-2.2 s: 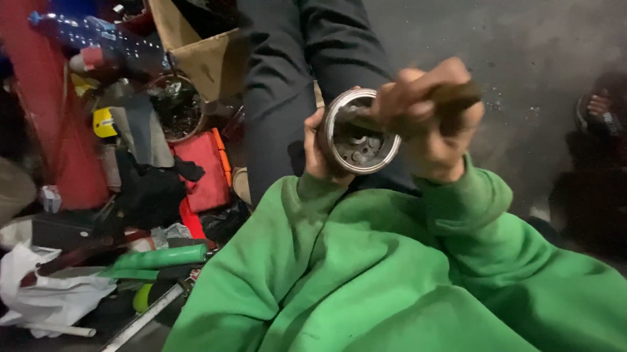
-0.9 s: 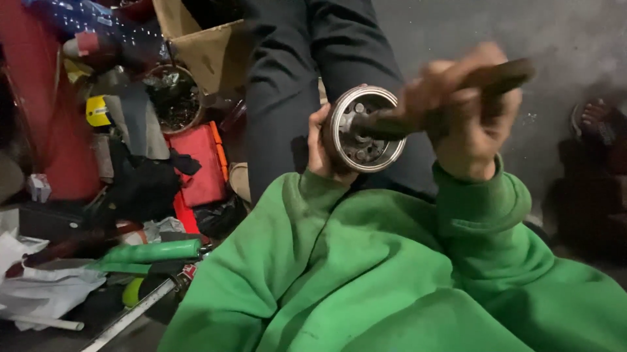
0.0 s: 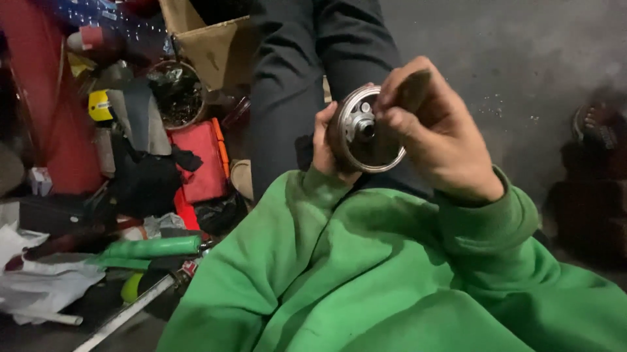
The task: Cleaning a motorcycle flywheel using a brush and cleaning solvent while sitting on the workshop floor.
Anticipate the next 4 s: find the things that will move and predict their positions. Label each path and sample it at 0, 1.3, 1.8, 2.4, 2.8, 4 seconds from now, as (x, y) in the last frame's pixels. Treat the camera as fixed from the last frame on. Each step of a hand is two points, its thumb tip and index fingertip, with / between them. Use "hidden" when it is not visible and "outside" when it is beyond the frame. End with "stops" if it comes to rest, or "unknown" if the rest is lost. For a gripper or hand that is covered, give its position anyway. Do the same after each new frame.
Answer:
wooden-handled paintbrush: (397, 112) (410, 130) (416, 117) (419, 145) (416, 110) (402, 129)
left hand: (333, 108)/(369, 90) (323, 107)/(357, 94) (325, 106)/(353, 98) (328, 108)/(360, 101) (350, 132)/(339, 100) (326, 111)/(352, 99)
right hand: (391, 117)/(391, 100) (403, 137)/(419, 115) (425, 143)/(436, 143) (431, 158)/(432, 148) (415, 126)/(435, 117) (416, 155)/(423, 131)

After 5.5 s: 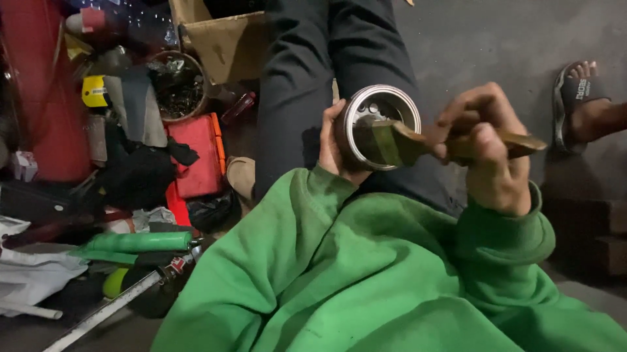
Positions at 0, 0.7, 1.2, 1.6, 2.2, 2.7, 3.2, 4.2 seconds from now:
round metal flywheel: (379, 128) (375, 128) (374, 126) (372, 127) (376, 133) (371, 129) (364, 138) (358, 133)
wooden-handled paintbrush: (441, 146) (441, 130) (444, 141) (449, 132) (446, 119) (439, 158) (419, 110) (448, 112)
left hand: (337, 107)/(359, 98) (335, 105)/(363, 100) (351, 129)/(354, 100) (333, 106)/(362, 99) (336, 106)/(367, 102) (328, 110)/(359, 103) (327, 110)/(360, 101) (323, 108)/(361, 100)
right hand: (486, 127)/(458, 116) (450, 155)/(439, 135) (454, 163)/(445, 127) (469, 132)/(470, 132) (477, 148)/(455, 131) (445, 153)/(436, 158) (437, 160)/(426, 148) (489, 164)/(447, 160)

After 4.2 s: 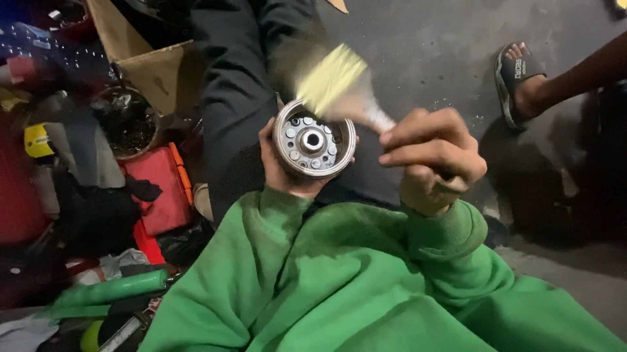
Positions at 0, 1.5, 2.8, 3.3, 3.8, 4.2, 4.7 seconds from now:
round metal flywheel: (313, 139) (321, 135) (330, 142) (326, 138) stops
wooden-handled paintbrush: (372, 114) (378, 150) (377, 131) (363, 132) (379, 162) (384, 166) (377, 151)
left hand: (274, 121)/(311, 106) (275, 119)/(305, 105) (286, 121)/(314, 111) (283, 122)/(312, 110) (283, 122)/(314, 113) (288, 132)/(301, 112) (302, 141)/(306, 111)
right hand: (415, 161)/(385, 160) (429, 148)/(402, 159) (438, 155)/(411, 161) (395, 161)/(394, 172) (406, 175)/(404, 187) (400, 175)/(392, 181) (402, 163)/(395, 169)

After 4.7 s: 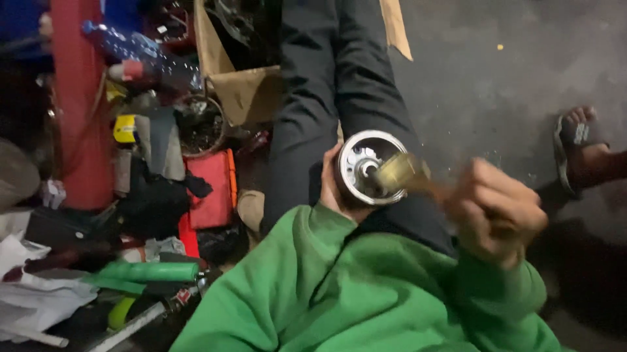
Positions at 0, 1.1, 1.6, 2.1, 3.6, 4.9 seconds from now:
wooden-handled paintbrush: (431, 189) (421, 177) (419, 164) (424, 185) (404, 182) (423, 189)
left hand: (351, 167)/(359, 141) (331, 144)/(373, 138) (335, 146)/(368, 140) (343, 148)/(372, 141) (336, 149)/(371, 142) (336, 141)/(367, 132)
right hand: (455, 203)/(445, 208) (422, 203)/(435, 180) (419, 194)/(420, 178) (428, 220)/(427, 202) (414, 214)/(414, 199) (435, 212)/(434, 194)

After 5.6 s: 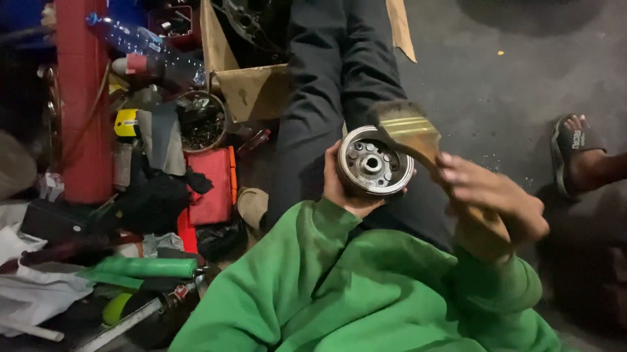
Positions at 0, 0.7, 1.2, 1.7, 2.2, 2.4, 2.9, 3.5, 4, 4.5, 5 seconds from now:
wooden-handled paintbrush: (437, 164) (432, 188) (447, 175) (417, 185) (434, 195) (432, 170) (415, 186) (444, 184) (452, 178) (432, 176) (433, 196)
right hand: (442, 210)/(449, 189) (453, 214)/(449, 199) (450, 212)/(460, 195) (428, 210)/(432, 198) (454, 218)/(450, 207) (443, 206)/(449, 188) (444, 217)/(444, 191) (475, 201)/(478, 188) (469, 205)/(464, 189) (449, 195)/(457, 181) (458, 209)/(455, 201)

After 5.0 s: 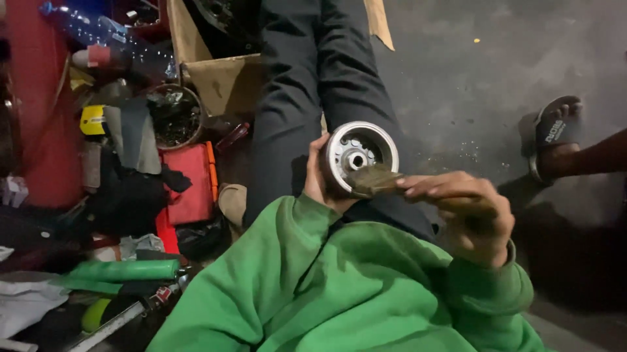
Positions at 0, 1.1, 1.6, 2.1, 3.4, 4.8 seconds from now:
wooden-handled paintbrush: (416, 190) (411, 194) (422, 196) (412, 179) (420, 183) (416, 203)
right hand: (441, 202)/(438, 194) (441, 242)/(433, 203) (447, 218)/(443, 196) (431, 200)/(438, 186) (437, 207)/(447, 190) (444, 219)/(442, 206)

